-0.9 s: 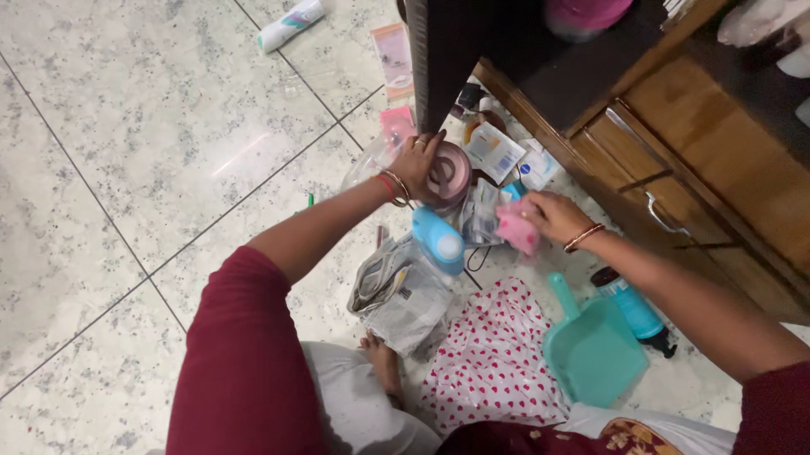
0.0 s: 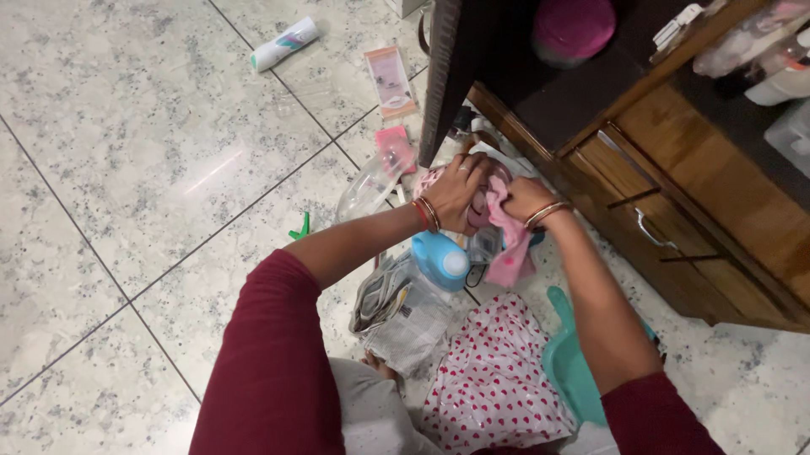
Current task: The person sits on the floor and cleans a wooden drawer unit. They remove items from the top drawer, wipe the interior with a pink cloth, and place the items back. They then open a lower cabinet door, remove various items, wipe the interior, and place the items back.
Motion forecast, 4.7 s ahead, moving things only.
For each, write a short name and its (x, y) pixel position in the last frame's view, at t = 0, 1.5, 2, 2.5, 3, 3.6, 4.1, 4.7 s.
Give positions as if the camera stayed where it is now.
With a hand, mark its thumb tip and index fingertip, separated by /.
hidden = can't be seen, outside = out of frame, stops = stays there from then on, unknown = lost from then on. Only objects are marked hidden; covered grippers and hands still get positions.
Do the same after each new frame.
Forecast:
pink cloth: (509, 240) (550, 248) (585, 285) (541, 214) (660, 14) (639, 31) (489, 198) (534, 240)
pink patterned container with mauve lid: (471, 192) (529, 190) (580, 213) (522, 147) outside outside hidden hidden
left hand: (476, 228)/(489, 155) (534, 178)/(536, 104) (528, 180)/(524, 132) (484, 122)/(505, 91) (474, 131)/(482, 117) (470, 136)/(473, 126) (474, 139)/(493, 133) (410, 269)/(437, 232)
right hand: (508, 202)/(512, 195) (547, 228)/(575, 201) (594, 262)/(597, 242) (542, 190)/(565, 158) outside outside (477, 176)/(492, 128) (516, 222)/(513, 197)

